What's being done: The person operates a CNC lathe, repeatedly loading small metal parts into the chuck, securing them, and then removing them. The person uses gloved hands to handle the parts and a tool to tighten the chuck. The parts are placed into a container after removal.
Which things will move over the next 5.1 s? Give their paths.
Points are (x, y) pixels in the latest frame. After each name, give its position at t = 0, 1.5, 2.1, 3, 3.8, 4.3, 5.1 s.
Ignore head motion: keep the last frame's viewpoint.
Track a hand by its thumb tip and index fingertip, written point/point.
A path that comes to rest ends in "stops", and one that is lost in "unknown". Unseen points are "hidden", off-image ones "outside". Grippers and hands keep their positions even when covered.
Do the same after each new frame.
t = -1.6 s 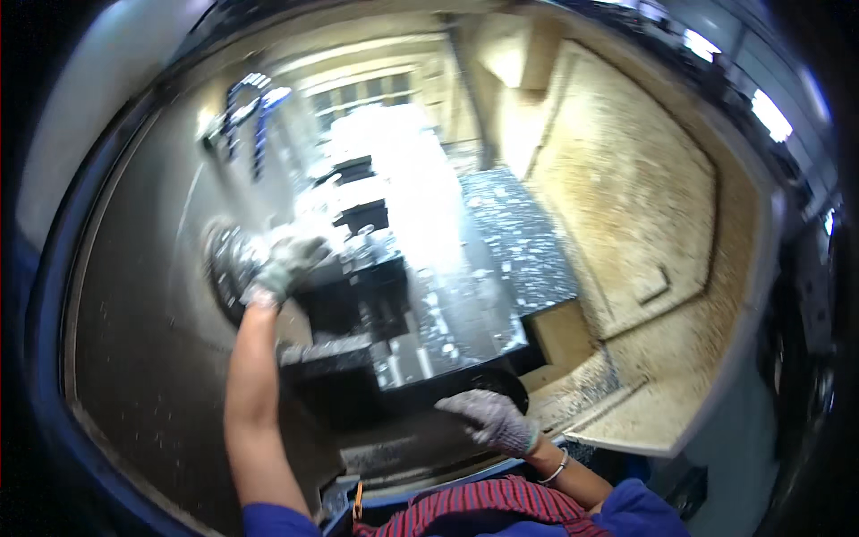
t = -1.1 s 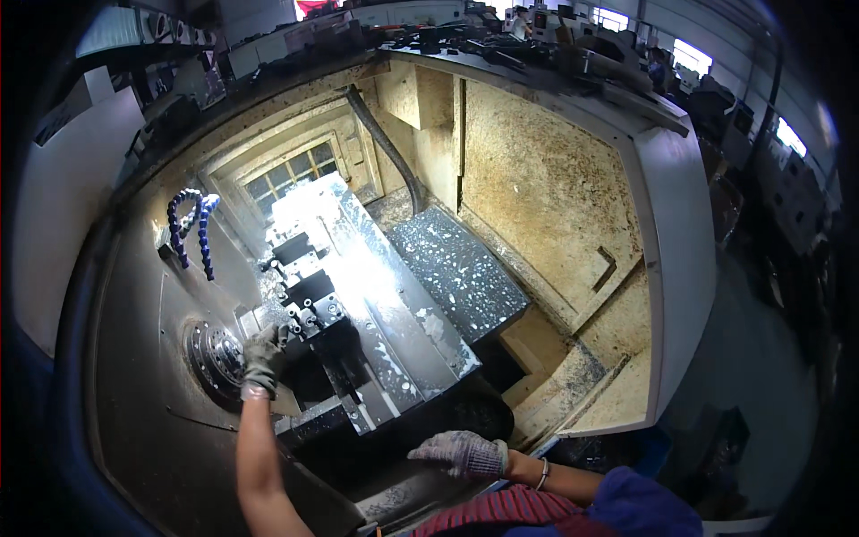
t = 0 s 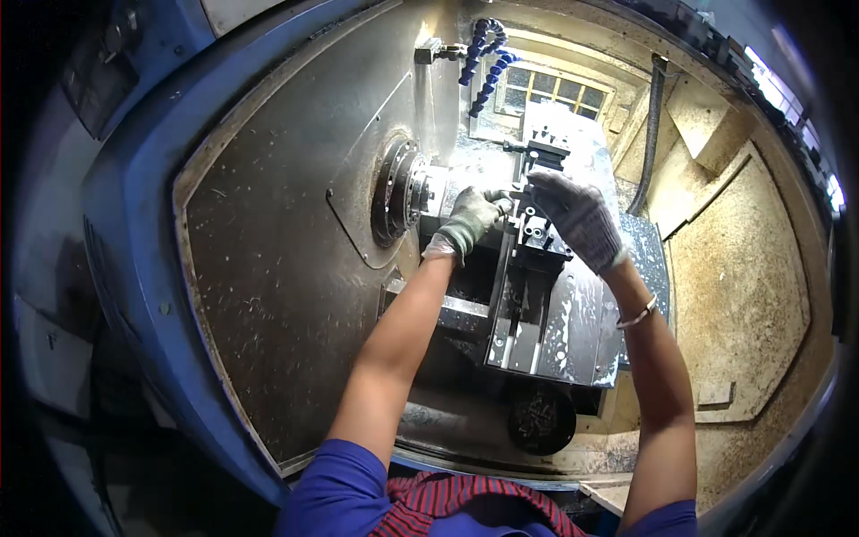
thin metal hex key: hidden (506, 212) (506, 209) (532, 387) (533, 405) (534, 414) (533, 427)
small metal part: (510, 199) (506, 227) (503, 223) (525, 390) (526, 412) (526, 423) (505, 431)
left hand: (511, 205)/(507, 204) (489, 230)/(504, 218) (494, 227)/(503, 220) (522, 397)/(520, 385) (511, 428)/(519, 410) (513, 423)/(522, 416) (501, 436)/(506, 423)
right hand: (541, 199)/(535, 184) (502, 195)/(497, 193) (514, 198)/(501, 198) (539, 388)/(543, 376) (523, 425)/(525, 414) (541, 416)/(542, 407) (551, 428)/(554, 419)

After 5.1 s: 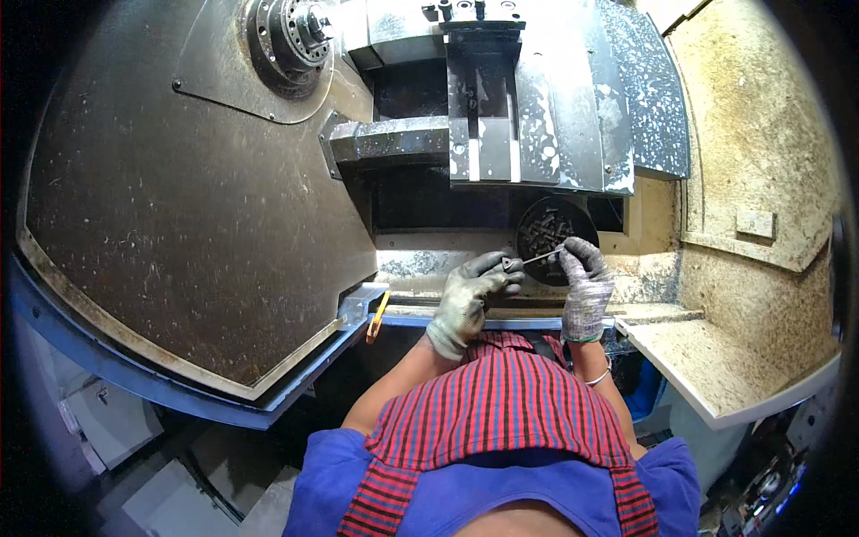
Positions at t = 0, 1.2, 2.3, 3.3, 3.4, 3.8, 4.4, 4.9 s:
orange air blow gun with red hose: (377, 318) (377, 318) (370, 354) (381, 132) (389, 105) (395, 90) (386, 302) (361, 351)
small metal part: (509, 264) (454, 304) hidden hidden hidden hidden hidden hidden
left hand: (504, 273)/(509, 254) (458, 313)/(458, 293) (377, 354)/(369, 320) (415, 341)/(416, 302) (408, 346)/(408, 309) (409, 337)/(406, 315) (396, 357)/(396, 348) (375, 388)/(371, 366)
right hand: (565, 254)/(567, 243) (472, 325)/(464, 321) (368, 317)/(374, 310) (400, 141)/(421, 106) (400, 115)/(418, 84) (401, 96)/(417, 77) (416, 278)/(419, 216) (417, 338)/(420, 317)

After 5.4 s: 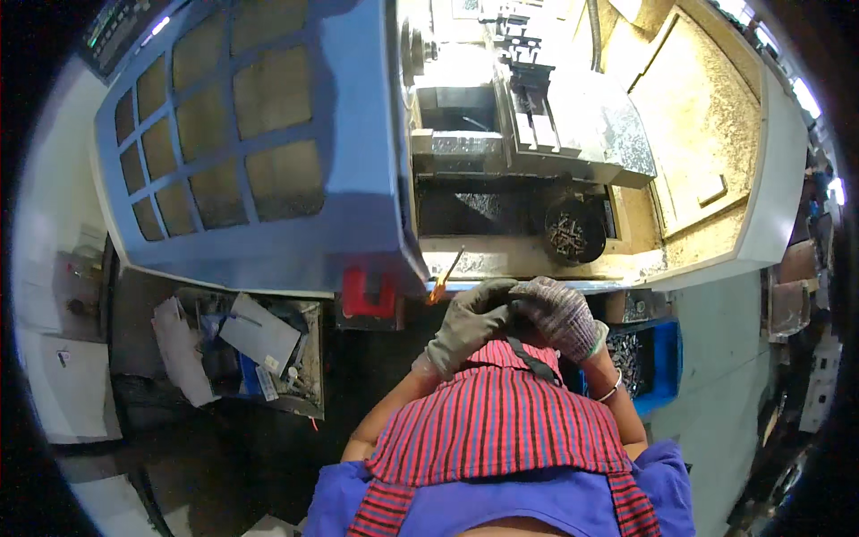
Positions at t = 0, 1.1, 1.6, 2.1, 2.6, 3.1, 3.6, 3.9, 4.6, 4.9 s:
thin metal hex key: hidden hidden hidden hidden hidden (503, 49) (500, 49) (494, 40) (477, 48) (498, 47)
left hand: (512, 307)/(515, 282) (494, 44)/(499, 44) (488, 47)/(491, 49) (483, 60)/(489, 56) (484, 57)/(487, 57) (492, 59)/(494, 60) (492, 59)/(494, 57) (485, 63)/(490, 63) (483, 62)/(490, 66) (482, 74)/(483, 74)
right hand: (520, 306)/(518, 293) (495, 36)/(494, 37) (489, 33)/(489, 36) (492, 42)/(493, 43) (488, 38)/(493, 42) (499, 40)/(504, 42) (501, 36)/(505, 40) (500, 27)/(499, 31) (491, 39)/(487, 42) (496, 36)/(494, 39)

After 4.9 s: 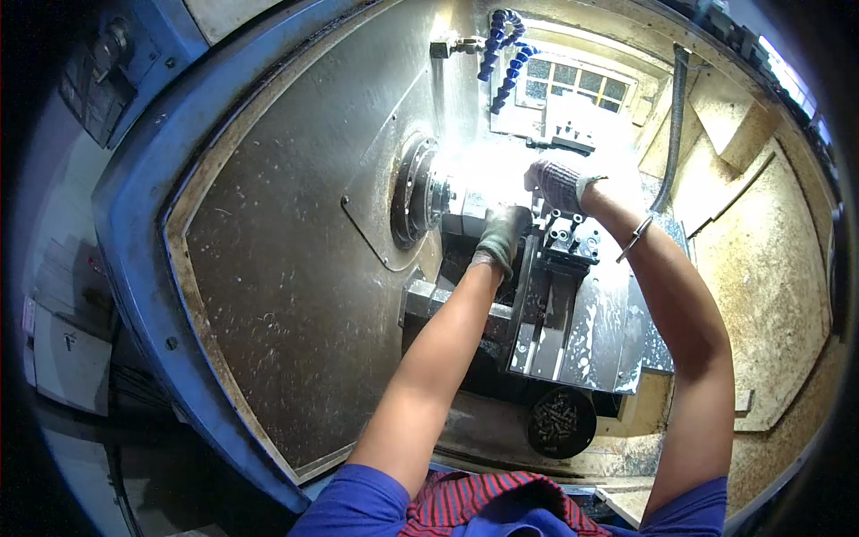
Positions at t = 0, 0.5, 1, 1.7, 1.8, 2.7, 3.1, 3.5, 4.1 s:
left hand: (517, 215)/(519, 214) (509, 214)/(510, 200) (519, 207)/(527, 205) (521, 209)/(521, 215) (517, 211)/(518, 216) (503, 204)/(505, 203) (495, 202)/(497, 208) (513, 219)/(514, 218) (528, 215)/(530, 222)
right hand: (536, 189)/(533, 191) (536, 184)/(537, 192) (532, 193)/(540, 200) (541, 197)/(540, 191) (536, 194)/(535, 192) (520, 190)/(528, 175) (518, 417)/(521, 400) (549, 449)/(552, 439) (534, 453)/(533, 442)

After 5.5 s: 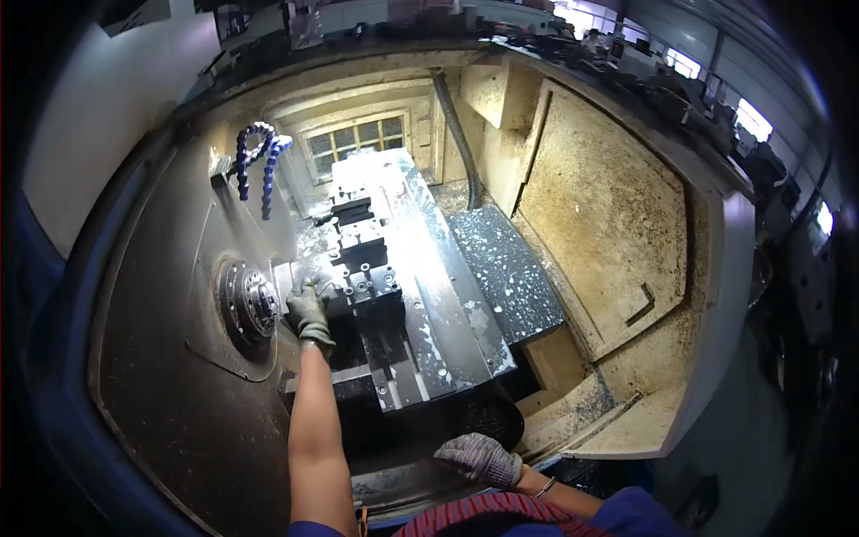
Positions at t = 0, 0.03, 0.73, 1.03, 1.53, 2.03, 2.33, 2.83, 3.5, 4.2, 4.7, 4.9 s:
thin metal hex key: hidden hidden hidden hidden hidden (356, 299) (343, 286) (345, 271) (340, 273) (335, 274) (340, 273) (342, 272)
small metal part: hidden hidden hidden hidden hidden (348, 302) (340, 292) (348, 283) hidden hidden hidden hidden
left hand: (307, 275)/(316, 276) (307, 274)/(316, 274) (299, 263)/(309, 261) (320, 278)/(326, 277) (323, 285)/(327, 285) (354, 320)/(354, 303) (348, 307)/(344, 289) (347, 282)/(348, 275) (346, 284)/(346, 275) (345, 275)/(346, 271) (345, 288)/(346, 279) (346, 282)/(349, 276)
right hand: (453, 467)/(439, 453) (453, 466)/(439, 452) (450, 458)/(443, 448) (454, 467)/(446, 458) (447, 446)/(439, 435) (370, 306)/(367, 294) (350, 288)/(347, 280) (345, 257)/(345, 258) (343, 265)/(338, 260) (337, 257)/(332, 261) (337, 261)/(339, 253) (330, 267)/(346, 263)

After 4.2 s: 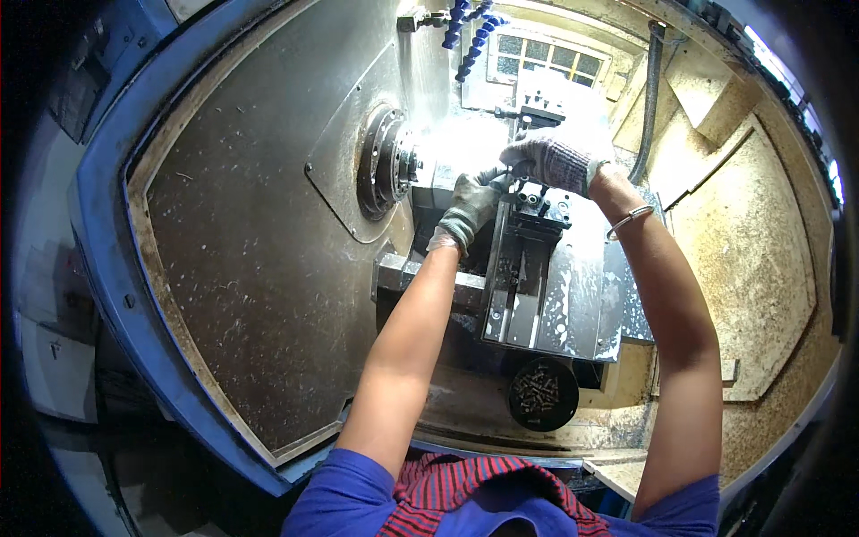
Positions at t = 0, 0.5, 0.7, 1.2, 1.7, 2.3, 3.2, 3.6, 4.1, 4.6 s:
left hand: (511, 176)/(512, 173) (499, 189)/(503, 181) (507, 184)/(512, 179) (522, 183)/(523, 179) (502, 178)/(504, 169) (491, 190)/(493, 191) (496, 189)/(495, 192) (485, 174)/(479, 183) (479, 144)/(490, 149) (491, 160)/(492, 167)
right hand: (521, 154)/(511, 155) (512, 158)/(516, 152) (512, 160)/(528, 165) (532, 166)/(527, 163) (513, 160)/(516, 153) (537, 424)/(540, 413) (532, 424)/(535, 412) (528, 422)/(530, 408) (525, 413)/(527, 400) (532, 413)/(534, 400)

